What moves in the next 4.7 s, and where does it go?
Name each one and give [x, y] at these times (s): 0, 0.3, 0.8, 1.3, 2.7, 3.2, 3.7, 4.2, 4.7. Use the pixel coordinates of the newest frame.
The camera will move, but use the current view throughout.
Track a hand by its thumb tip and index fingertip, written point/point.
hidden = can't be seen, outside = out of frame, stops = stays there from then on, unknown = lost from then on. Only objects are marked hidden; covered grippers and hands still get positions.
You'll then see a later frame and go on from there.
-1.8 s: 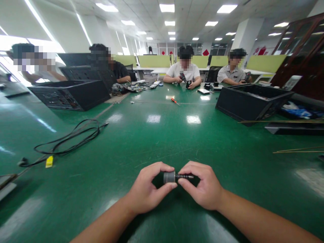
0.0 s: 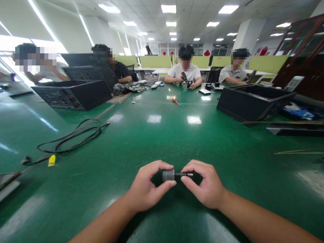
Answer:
small metal coil spring: [185, 174] [186, 174] [186, 173] [187, 172] [188, 171] [189, 170] [190, 171] [192, 171] [193, 171]
right hand: [183, 178]/[183, 179] [184, 177]/[183, 178] [184, 176]/[184, 177] [185, 176]/[184, 177] [186, 174]/[185, 176] [187, 173]/[186, 176] [187, 173]/[187, 175] [188, 173]/[188, 176] [190, 173]/[190, 176]

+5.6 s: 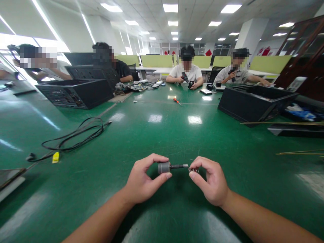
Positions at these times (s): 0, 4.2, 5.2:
gray metal cylinder with black shaft: [168, 167] [114, 184] [174, 175]
small metal coil spring: [194, 170] hidden [183, 173]
left hand: [169, 173]/[168, 162] [120, 194]/[122, 181] [175, 182]/[175, 172]
right hand: [191, 173]/[192, 176] [178, 211]/[171, 199] [182, 186]/[177, 172]

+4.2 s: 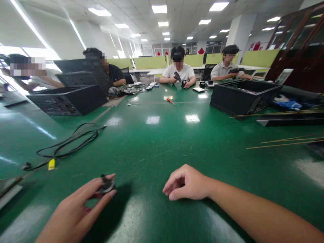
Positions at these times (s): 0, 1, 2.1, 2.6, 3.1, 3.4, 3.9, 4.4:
gray metal cylinder with black shaft: [107, 184] [165, 171] stops
left hand: [113, 193]/[115, 181] [166, 177]/[165, 168] stops
right hand: [169, 203]/[163, 194] [174, 181]/[168, 169] [171, 171]/[173, 178] [171, 174]/[170, 173] stops

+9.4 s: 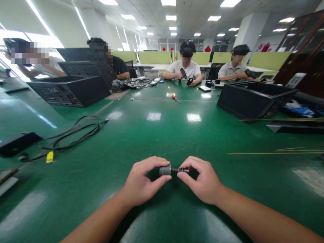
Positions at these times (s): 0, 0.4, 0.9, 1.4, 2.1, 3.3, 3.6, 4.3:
gray metal cylinder with black shaft: [169, 170] [168, 170] [168, 169] [167, 169] [167, 168] [164, 166] stops
left hand: [169, 176]/[170, 166] [168, 175]/[169, 166] [168, 175]/[169, 165] [167, 174]/[168, 165] [167, 174]/[168, 165] [164, 172]/[165, 162] stops

